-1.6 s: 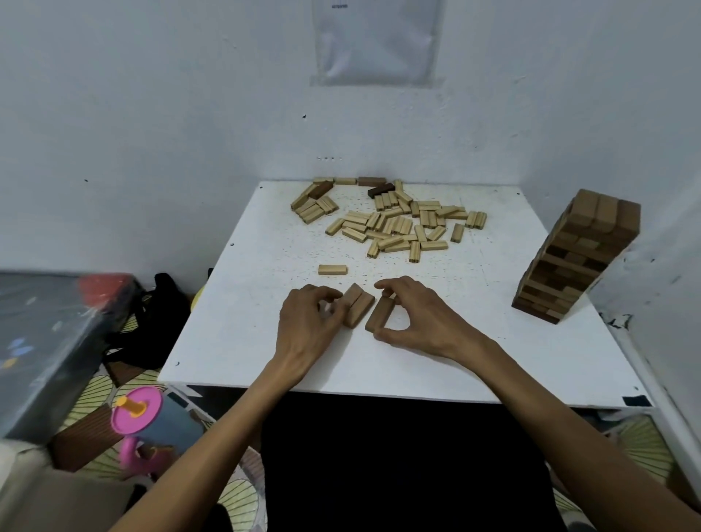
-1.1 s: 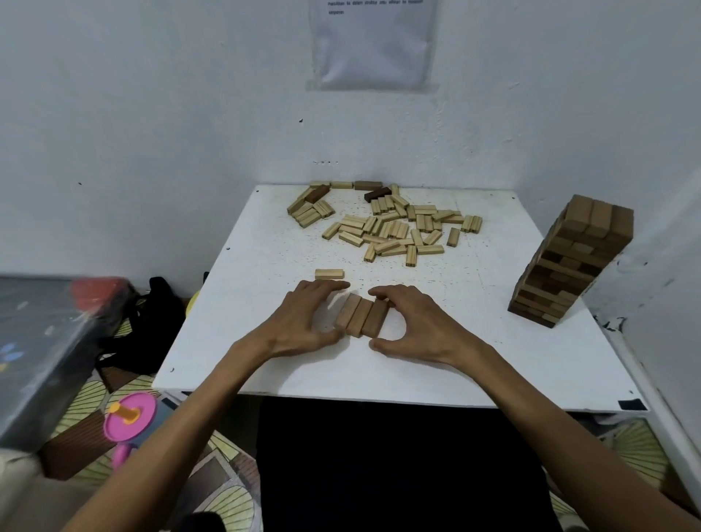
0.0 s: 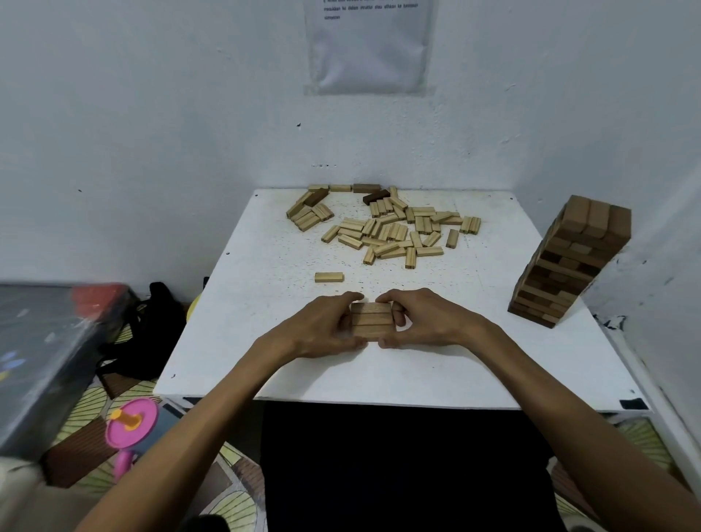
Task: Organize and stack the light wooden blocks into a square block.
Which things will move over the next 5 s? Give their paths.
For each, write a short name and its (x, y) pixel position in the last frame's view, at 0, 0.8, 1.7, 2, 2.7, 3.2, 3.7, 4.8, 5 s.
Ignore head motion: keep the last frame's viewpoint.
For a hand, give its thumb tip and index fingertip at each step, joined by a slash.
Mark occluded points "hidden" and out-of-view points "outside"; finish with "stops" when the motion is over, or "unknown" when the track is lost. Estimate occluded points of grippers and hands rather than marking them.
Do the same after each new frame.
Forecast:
set of three brown wooden blocks: (372, 319) (373, 320) (409, 261) (456, 213) (594, 195) (602, 208) (599, 210) (606, 208) (606, 208)
left hand: (365, 340)/(363, 297) (367, 340)/(365, 297) (396, 276)/(402, 251) (441, 227)/(452, 199) (571, 203)/(591, 177) (581, 213)/(597, 190) (581, 215)/(595, 194) (444, 186)/(452, 175) (392, 186)/(396, 179)
right hand: (380, 340)/(376, 302) (382, 340)/(378, 301) (426, 277)/(421, 253) (474, 230)/(469, 204) (616, 213)/(619, 183) (627, 229)/(625, 199) (624, 233)/(624, 204) (470, 201)/(467, 166) (424, 208)/(421, 179)

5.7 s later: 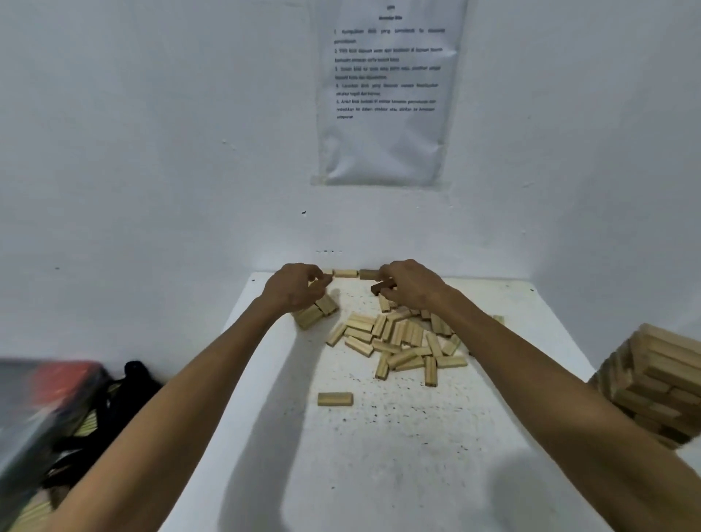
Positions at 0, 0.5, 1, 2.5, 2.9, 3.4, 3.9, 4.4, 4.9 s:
set of three mixed dark brown wooden blocks: (376, 282) (376, 282) (372, 284) (409, 469) (408, 464) (409, 463) (411, 461) (451, 387) (552, 320)
left hand: (333, 277)/(323, 278) (327, 282)/(329, 278) (324, 293)/(330, 284) (363, 484)/(381, 442) (386, 502)/(391, 450) (403, 493)/(403, 438) (408, 491)/(407, 446) (445, 412)/(445, 374) (546, 343)/(546, 308)
right hand: (383, 290)/(383, 282) (386, 288)/(380, 274) (372, 291)/(377, 279) (443, 491)/(421, 446) (443, 494)/(430, 444) (421, 503)/(415, 442) (421, 491)/(415, 444) (462, 412)/(460, 378) (566, 343)/(570, 313)

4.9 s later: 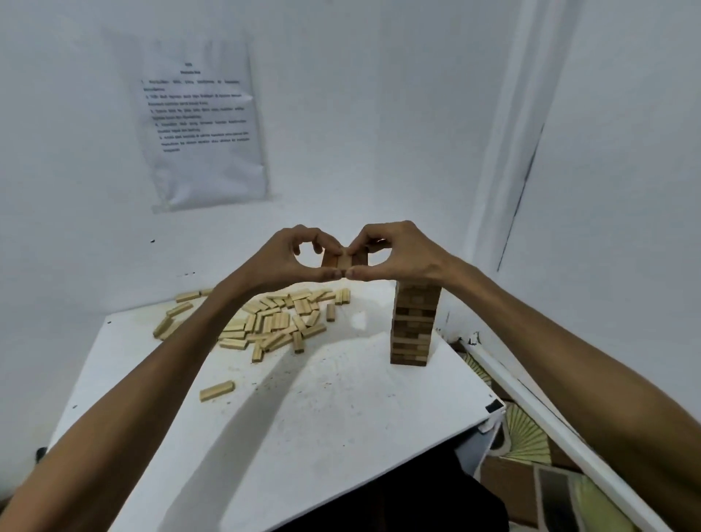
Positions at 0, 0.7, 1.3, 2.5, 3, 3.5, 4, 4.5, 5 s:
set of three mixed dark brown wooden blocks: (345, 261) (422, 254) (424, 261) stops
left hand: (338, 273)/(339, 254) (417, 259)/(418, 245) (415, 268)/(418, 248) (413, 282)/(411, 242) (412, 283)/(410, 243) (413, 283)/(410, 245) (415, 274)/(411, 239) (420, 275)/(416, 240) (417, 271)/(410, 233)
right hand: (351, 271)/(352, 253) (427, 261)/(428, 244) (430, 269)/(427, 245) (433, 285)/(432, 245) (431, 286)/(431, 244) (431, 285)/(430, 246) (438, 275)/(435, 240) (434, 277)/(434, 242) (433, 258)/(436, 232)

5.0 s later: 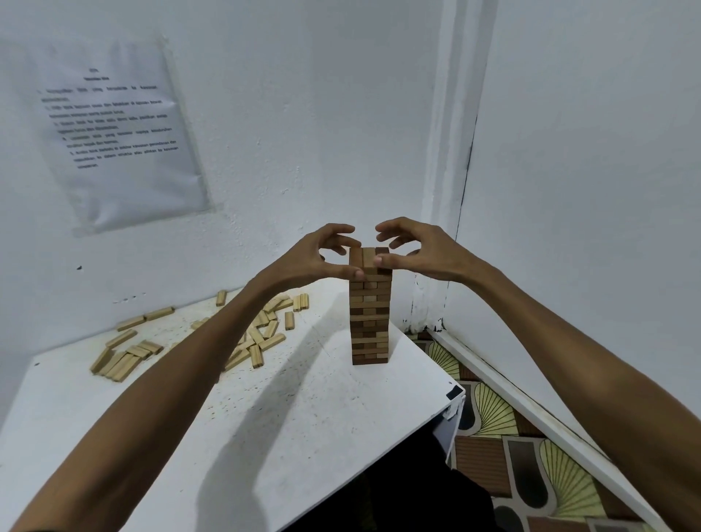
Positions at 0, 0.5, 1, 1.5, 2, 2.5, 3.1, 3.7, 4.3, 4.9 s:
set of three light wooden blocks: hidden hidden hidden (256, 352) (264, 353) (264, 372) (231, 439) (231, 438) (232, 439) (148, 492)
left hand: (362, 272)/(354, 233) (291, 280)/(289, 257) (228, 376)/(225, 352) (188, 417)/(189, 392) (182, 410)/(184, 397) (161, 435)/(175, 425) (204, 452)/(206, 426) (231, 455)/(223, 421) (228, 459)/(221, 427) (151, 514)/(136, 489)
right hand: (376, 257)/(379, 230) (308, 274)/(304, 238) (264, 355)/(257, 330) (247, 368)/(261, 344) (263, 356)/(265, 342) (265, 380)/(264, 372) (249, 452)/(238, 413) (238, 451)/(227, 418) (241, 451)/(229, 423) (162, 501)/(147, 469)

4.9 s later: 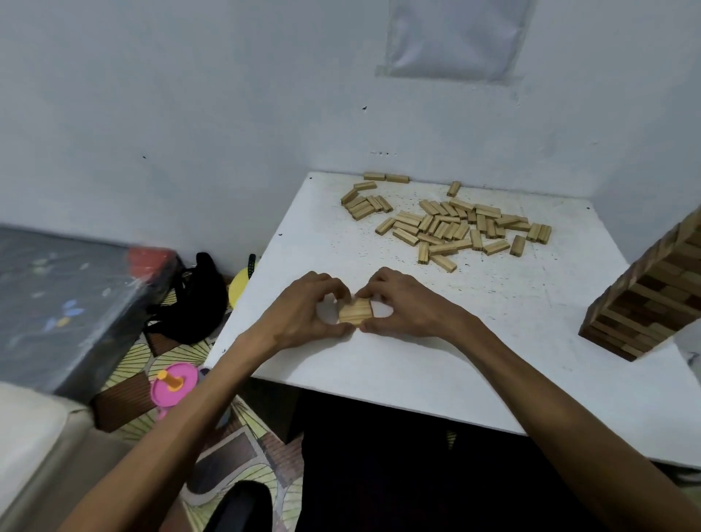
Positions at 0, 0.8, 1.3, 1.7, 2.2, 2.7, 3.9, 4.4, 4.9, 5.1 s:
set of three light wooden blocks: (355, 312) (281, 302) stops
left hand: (352, 328)/(349, 304) (280, 315)/(273, 300) (278, 321)/(264, 289) (276, 322)/(265, 289) (276, 320)/(265, 289) (275, 317)/(273, 287) (278, 317)/(273, 291) (279, 317)/(273, 302) stops
right hand: (361, 325)/(357, 295) (297, 310)/(290, 295) (298, 314)/(289, 281) (297, 315)/(288, 281) (297, 314)/(290, 279) (299, 311)/(288, 285) (297, 309)/(284, 289) (297, 309)/(286, 291) (300, 310)/(291, 292) (301, 309)/(293, 294)

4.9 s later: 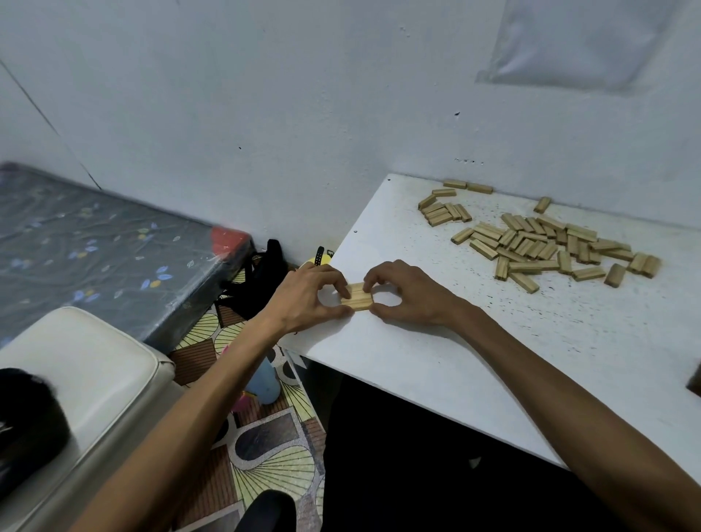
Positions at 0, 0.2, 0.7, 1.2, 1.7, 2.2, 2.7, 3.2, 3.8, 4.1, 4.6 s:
set of three light wooden blocks: (520, 275) (520, 275) (520, 275) (520, 275) (520, 275) (520, 275) (522, 277) (525, 287) (511, 327) (505, 331) (505, 341)
left hand: (353, 308)/(346, 298) (352, 310)/(345, 296) (352, 312)/(346, 293) (354, 312)/(345, 280) (406, 289)/(403, 263) (483, 286)/(481, 262) (503, 284)/(504, 269) (497, 294)/(492, 284) (487, 337)/(480, 329) (488, 341)/(486, 321) (500, 350)/(494, 323)
right hand: (372, 307)/(367, 289) (374, 307)/(369, 291) (375, 308)/(369, 292) (373, 310)/(371, 272) (431, 290)/(428, 262) (524, 291)/(524, 264) (536, 294)/(534, 279) (539, 303)/(541, 294) (540, 332)/(542, 326) (536, 346)/(527, 334) (513, 352)/(514, 330)

